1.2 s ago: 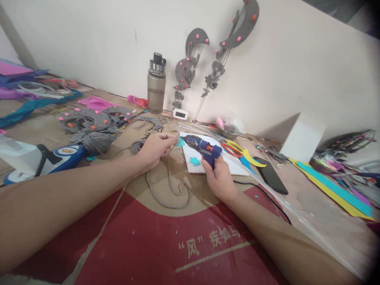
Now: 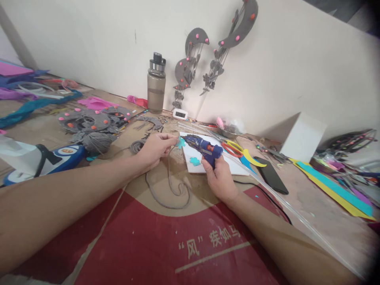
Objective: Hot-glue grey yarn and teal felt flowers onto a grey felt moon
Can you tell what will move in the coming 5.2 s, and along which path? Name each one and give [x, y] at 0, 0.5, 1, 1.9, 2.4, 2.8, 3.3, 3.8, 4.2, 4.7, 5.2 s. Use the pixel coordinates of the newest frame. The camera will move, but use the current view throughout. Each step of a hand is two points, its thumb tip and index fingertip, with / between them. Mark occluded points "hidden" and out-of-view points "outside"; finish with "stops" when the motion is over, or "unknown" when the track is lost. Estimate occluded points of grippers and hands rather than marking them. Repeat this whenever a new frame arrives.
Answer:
blue hot glue gun: [205, 147] [218, 140] [205, 140] [205, 147] [212, 147] stops
grey yarn strand: [171, 188] [171, 187] [170, 186] [170, 187] [171, 205] stops
left hand: [181, 141]/[176, 145] [182, 140]/[179, 143] [181, 142]/[179, 142] [183, 143]/[181, 144] [178, 141]/[179, 140] [184, 142]/[182, 141] [187, 141]/[185, 142] [185, 142]/[185, 145] [186, 144]/[185, 145] [188, 147]/[186, 146] [185, 145]/[184, 147]
right hand: [203, 161]/[203, 151] [215, 147]/[211, 147] [205, 145]/[206, 150] [203, 148]/[211, 157] [180, 142]/[188, 142] [188, 142]/[188, 144] [190, 143]/[188, 147] [189, 143]/[187, 150] [189, 144]/[187, 152] stops

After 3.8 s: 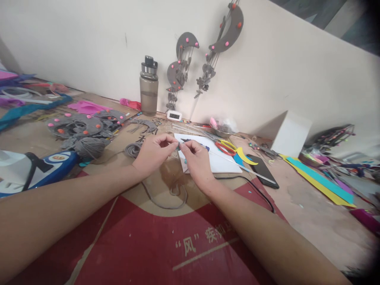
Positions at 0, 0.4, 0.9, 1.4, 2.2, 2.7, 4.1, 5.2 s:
teal felt flower: [179, 146] [179, 147] [181, 149] [179, 149] [178, 150] [180, 151] [180, 152] [177, 138]
left hand: [179, 144]/[179, 146] [180, 146]/[179, 147] [181, 149]/[180, 148] [179, 146]/[179, 149] [177, 147]/[177, 150] [180, 144]/[181, 150] [181, 148]/[180, 151] [173, 135]/[172, 137]
right hand: [183, 145]/[182, 151] [183, 145]/[181, 153] [183, 146]/[181, 154] [182, 146]/[180, 155] [180, 147]/[183, 154] [183, 147]/[183, 151] [184, 150]/[183, 153] [164, 171]/[161, 169]

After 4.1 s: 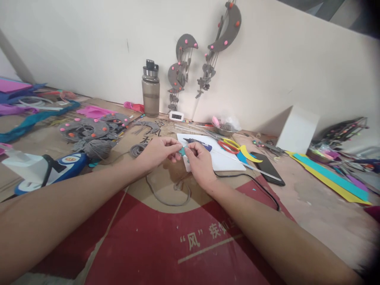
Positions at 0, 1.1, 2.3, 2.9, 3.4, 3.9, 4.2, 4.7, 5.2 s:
blue hot glue gun: [203, 145] [203, 145] [206, 130] [195, 135] stops
teal felt flower: [183, 151] [179, 138] [171, 131] stops
grey yarn strand: [169, 203] [166, 201] [165, 181] stops
left hand: [183, 147]/[183, 150] [176, 134]/[175, 137] [167, 130]/[166, 133] [168, 129]/[167, 133] [170, 130]/[168, 135] stops
right hand: [187, 149]/[186, 152] [167, 169]/[165, 168] [202, 145]/[203, 139] [195, 151]/[196, 139] [195, 151]/[194, 141] stops

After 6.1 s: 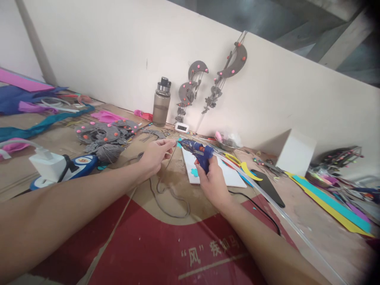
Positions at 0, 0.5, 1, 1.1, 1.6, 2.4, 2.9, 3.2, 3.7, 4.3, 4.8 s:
blue hot glue gun: [200, 151] [200, 151] [208, 149] [211, 147] [203, 147] [197, 143] [196, 147] [195, 147] [220, 139] [210, 145] [205, 147]
teal felt flower: [179, 143] [180, 143] [181, 144] [185, 146] [202, 185] [202, 184] [198, 192] [197, 191] [201, 182] [181, 140] [180, 139]
grey yarn strand: [169, 189] [169, 189] [168, 188] [168, 189] [174, 197] [176, 199] [176, 200] [175, 199] [175, 198] [167, 190] [166, 188]
left hand: [178, 142]/[176, 146] [178, 142]/[176, 146] [178, 143]/[176, 148] [182, 146]/[180, 151] [201, 176]/[200, 180] [201, 176]/[201, 178] [198, 184]/[197, 186] [198, 183]/[197, 186] [200, 173]/[199, 177] [178, 137]/[176, 143] [178, 136]/[176, 142]
right hand: [198, 165]/[199, 156] [199, 164]/[199, 156] [202, 162]/[206, 152] [204, 160]/[208, 150] [201, 157]/[202, 157] [228, 150]/[220, 147] [224, 149]/[219, 153] [221, 149]/[213, 152] [216, 151]/[214, 153] [207, 158]/[204, 153] [202, 161]/[200, 158]

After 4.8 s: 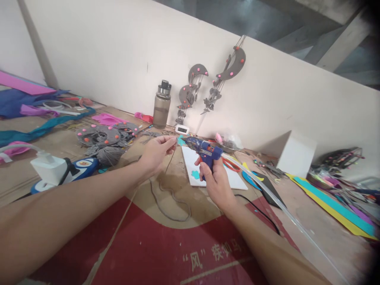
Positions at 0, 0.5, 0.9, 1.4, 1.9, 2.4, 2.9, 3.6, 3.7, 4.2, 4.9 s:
blue hot glue gun: [205, 150] [205, 150] [205, 151] [204, 150] [204, 150] [203, 151] [204, 151] [210, 156] [208, 159] [202, 159] hidden
teal felt flower: [181, 141] [182, 142] [182, 141] [183, 141] [182, 141] [182, 141] [182, 142] [182, 143] [183, 145] [188, 148] [186, 145]
grey yarn strand: [167, 191] [167, 191] [167, 192] [167, 191] [167, 191] [167, 191] [167, 191] [168, 191] [168, 191] [169, 190] [169, 216]
left hand: [179, 138]/[177, 145] [180, 141]/[179, 145] [180, 141]/[178, 146] [180, 141]/[178, 146] [180, 141]/[179, 145] [179, 141]/[178, 145] [179, 141]/[178, 145] [179, 141]/[176, 145] [180, 144]/[178, 148] [184, 147]/[184, 148] [184, 144]/[183, 145]
right hand: [203, 164]/[201, 160] [202, 165]/[200, 161] [201, 165]/[201, 161] [201, 165]/[201, 160] [201, 165]/[200, 161] [201, 165]/[200, 160] [201, 165]/[200, 160] [209, 157]/[209, 164] [207, 158]/[208, 167] [206, 160]/[207, 161] [191, 148]/[190, 149]

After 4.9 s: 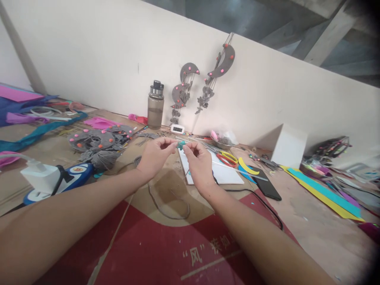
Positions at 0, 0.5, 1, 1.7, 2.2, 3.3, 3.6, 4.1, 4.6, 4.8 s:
teal felt flower: [181, 144] [182, 149] [183, 151] [186, 154] [184, 156] [182, 160] stops
left hand: [178, 143]/[178, 145] [180, 147]/[179, 149] [181, 149]/[181, 151] [182, 149]/[184, 154] [184, 154]/[182, 155] [183, 156]/[181, 159] [183, 158]/[181, 160] [184, 157]/[183, 160] [180, 160]/[182, 161] [180, 160]/[182, 162]
right hand: [186, 147]/[185, 149] [187, 149]/[186, 152] [186, 150]/[188, 154] [189, 152]/[187, 155] [187, 155]/[185, 158] [186, 157]/[184, 160] [186, 158]/[186, 161] stops

